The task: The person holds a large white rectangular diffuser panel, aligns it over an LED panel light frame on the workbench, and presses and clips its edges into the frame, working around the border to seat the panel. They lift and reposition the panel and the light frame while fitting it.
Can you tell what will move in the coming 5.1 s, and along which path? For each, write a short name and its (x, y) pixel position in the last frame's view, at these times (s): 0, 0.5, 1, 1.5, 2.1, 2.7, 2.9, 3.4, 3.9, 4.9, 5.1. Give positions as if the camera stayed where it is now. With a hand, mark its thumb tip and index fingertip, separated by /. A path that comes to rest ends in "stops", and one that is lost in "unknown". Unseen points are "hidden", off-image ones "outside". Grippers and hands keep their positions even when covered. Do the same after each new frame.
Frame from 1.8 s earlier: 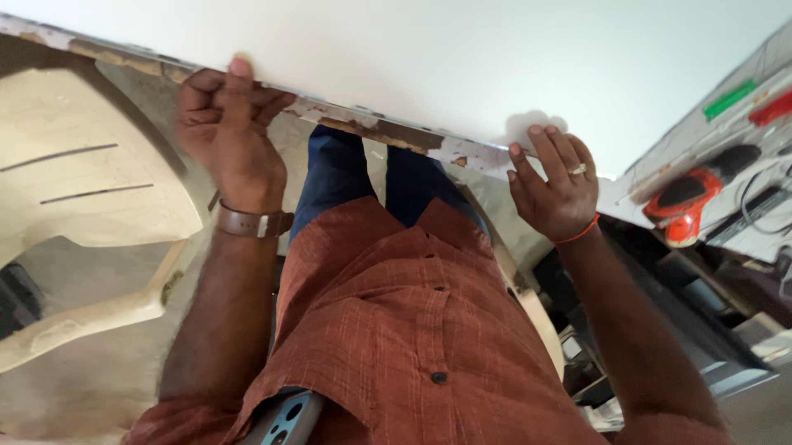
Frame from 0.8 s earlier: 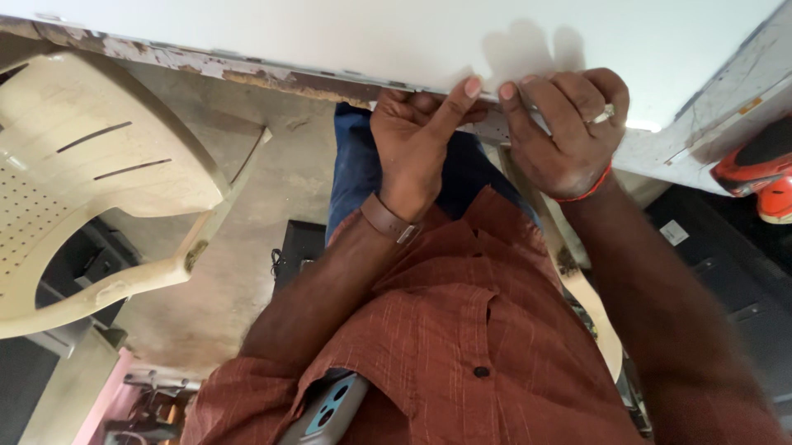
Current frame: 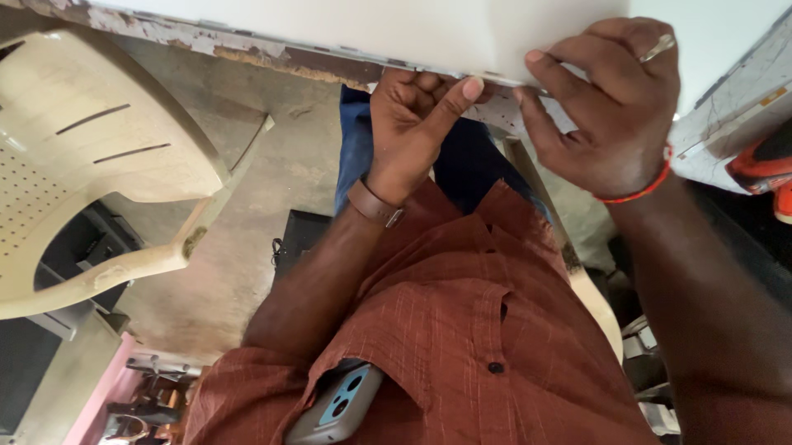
white diffuser sheet: (408, 27) (472, 32) (492, 33) (506, 18) (442, 11) outside outside outside outside hidden hidden
left hand: (467, 86)/(464, 68) (475, 65)/(479, 63) (488, 79)/(474, 38) (506, 110)/(506, 92) (487, 77)/(498, 78) (565, 147)/(548, 112) (623, 142)/(643, 70) (595, 69)/outside (590, 95)/(639, 8) (336, 138)/(318, 144) (350, 143)/(331, 143)
right hand: (532, 86)/(532, 64) (559, 85)/(540, 63) (564, 82)/(541, 61) (538, 84)/(540, 62) outside outside outside outside outside outside outside

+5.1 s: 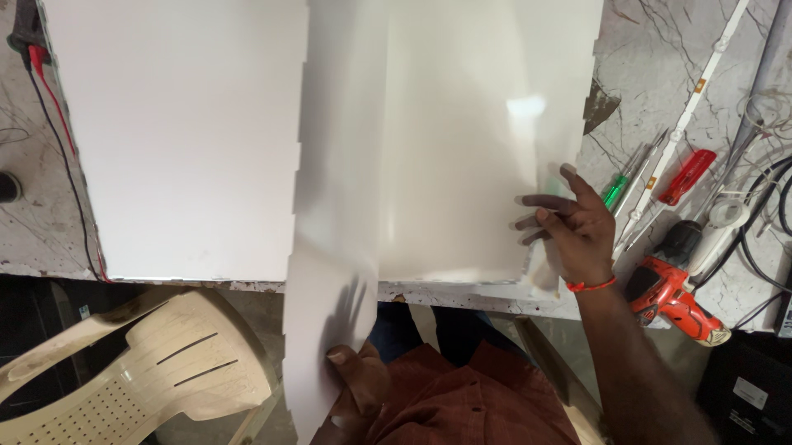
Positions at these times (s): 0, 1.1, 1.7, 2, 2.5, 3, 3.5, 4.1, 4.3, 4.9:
white diffuser sheet: (229, 146) (334, 149) (356, 148) (336, 152) (321, 202) (290, 276) (301, 282) (310, 283) (313, 281) (314, 275)
glossy translucent prism film: (476, 138) hidden hidden hidden hidden (489, 243) (482, 251) (505, 249) (511, 246) (479, 243)
left hand: (348, 343)/(335, 344) (496, 273)/(505, 246) (505, 277)/(507, 255) (502, 271)/(505, 242) (474, 280)/(462, 237) (364, 241)/(363, 259) (376, 250)/(373, 270) (389, 249)/(389, 271) (391, 247)/(389, 269) (399, 245)/(402, 239)
right hand: (541, 213)/(560, 167) (549, 208)/(546, 160) (550, 191)/(552, 157) (559, 196)/(568, 155) (541, 217)/(580, 152) (557, 270)/(590, 217) (555, 254)/(555, 253) (571, 231)/(573, 223) (569, 229)/(574, 221) (537, 238)/(555, 231)

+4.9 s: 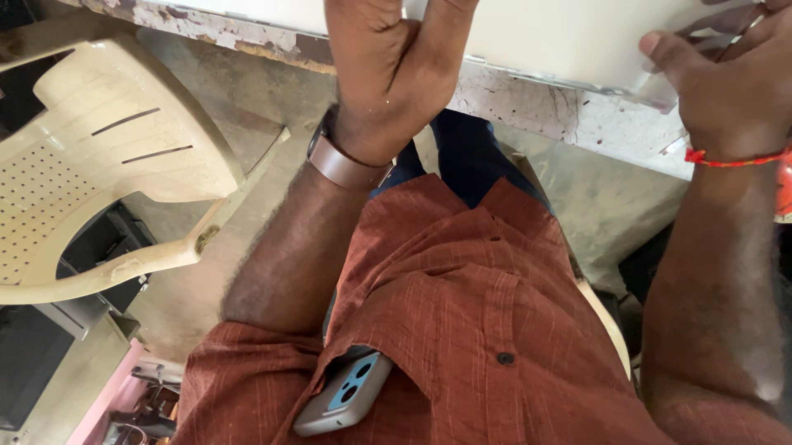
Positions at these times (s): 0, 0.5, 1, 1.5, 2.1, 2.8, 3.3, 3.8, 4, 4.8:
white diffuser sheet: (285, 12) (302, 1) outside outside outside outside outside outside outside outside
glossy translucent prism film: (557, 37) (574, 34) (587, 30) (594, 7) hidden hidden hidden hidden hidden hidden
left hand: outside outside (522, 9)/(497, 28) (496, 17)/(478, 35) (541, 50)/outside outside outside outside outside outside
right hand: (661, 43)/(703, 35) (674, 24)/outside (695, 39)/(740, 31) (675, 54)/outside outside outside outside outside outside outside

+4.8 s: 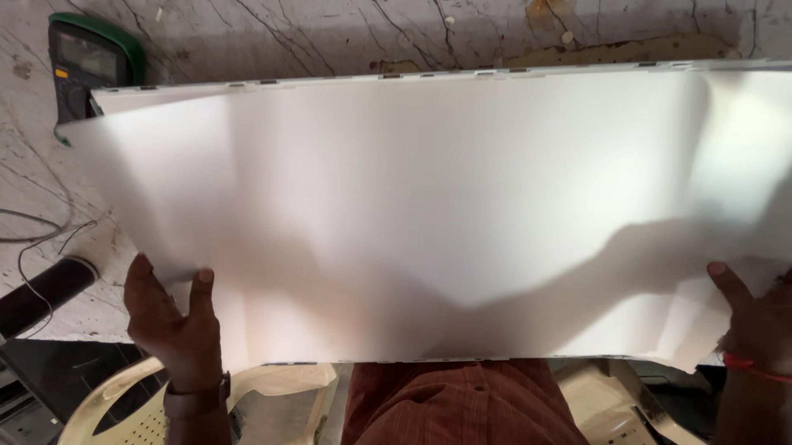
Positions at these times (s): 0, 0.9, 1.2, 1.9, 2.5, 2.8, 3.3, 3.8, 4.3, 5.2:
white diffuser sheet: (445, 216) (456, 261) (453, 261) (450, 252) stops
left hand: (206, 277)/(165, 258) (194, 308)/(187, 298) (211, 296)/(188, 302) (430, 129)/(418, 87) (446, 129)/(427, 78) (449, 129)/(426, 77) (456, 125)/(423, 86) (469, 128)/(433, 76) (460, 122)/(427, 71) (445, 115)/(402, 81)
right hand: (721, 268)/(749, 256) (702, 306)/(707, 304) (686, 296)/(718, 284) (580, 135)/(610, 84) (557, 128)/(591, 87) (550, 130)/(573, 98) (513, 125)/(529, 82) (511, 124)/(524, 81) (512, 116)/(525, 82) (540, 120)/(557, 92)

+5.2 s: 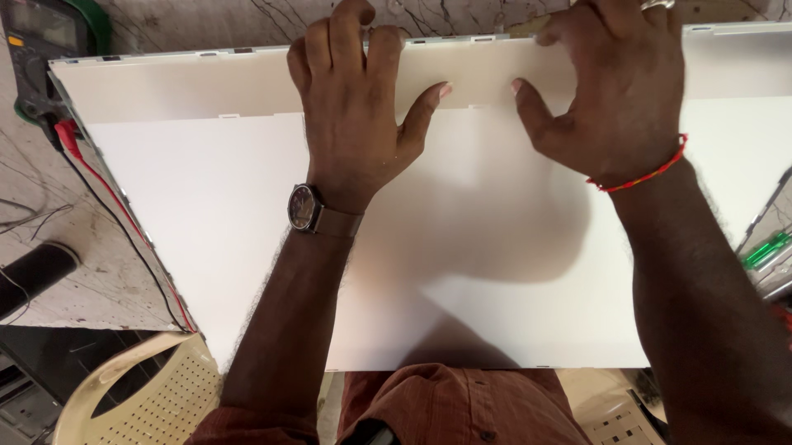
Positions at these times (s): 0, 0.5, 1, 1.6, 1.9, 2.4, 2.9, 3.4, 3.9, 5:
green-handled screwdriver: (770, 250) (770, 250) (770, 250) (770, 250) (770, 250) (770, 250) (770, 250) (770, 250) (770, 250) (743, 254)
left hand: (440, 89)/(394, 50) (448, 94)/(397, 50) (459, 101)/(419, 37) (457, 98)/(421, 47) (457, 104)/(427, 50) (458, 102)/(430, 41) (457, 102)/(430, 55) (459, 107)/(441, 53) (454, 105)/(434, 50) (426, 93)/(396, 75)
right hand: (541, 94)/(560, 63) (507, 90)/(521, 61) (500, 94)/(499, 46) (496, 94)/(498, 60) (492, 99)/(486, 60) (513, 105)/(506, 51) (521, 107)/(513, 72) (493, 102)/(492, 61) (490, 102)/(495, 61) (728, 232)/(739, 245)

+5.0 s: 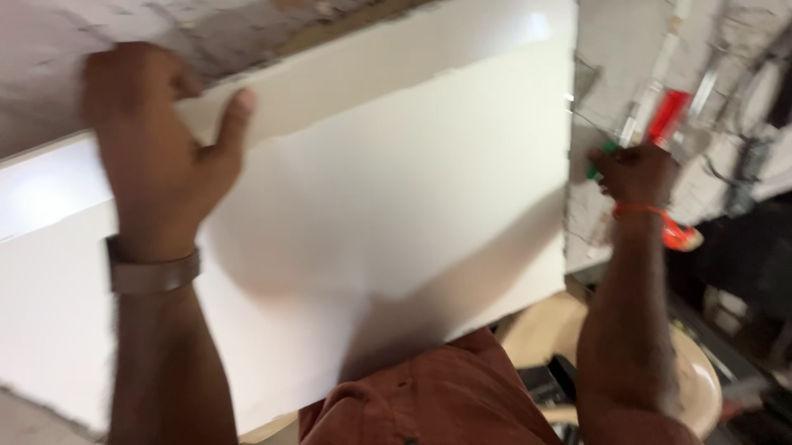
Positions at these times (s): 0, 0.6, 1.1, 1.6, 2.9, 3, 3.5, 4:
green-handled screwdriver: (604, 158) (665, 23) outside hidden hidden hidden (347, 21) (338, 13)
left hand: (237, 110)/(191, 103) (244, 98)/(189, 94) (252, 83)/(192, 75) (255, 77)/(194, 67) (198, 103)/(182, 105) (195, 102)/(178, 102) (188, 91)/(170, 92) (216, 94)/(178, 79)
right hand: (586, 143)/(600, 151) (634, 44)/(650, 2) outside unknown

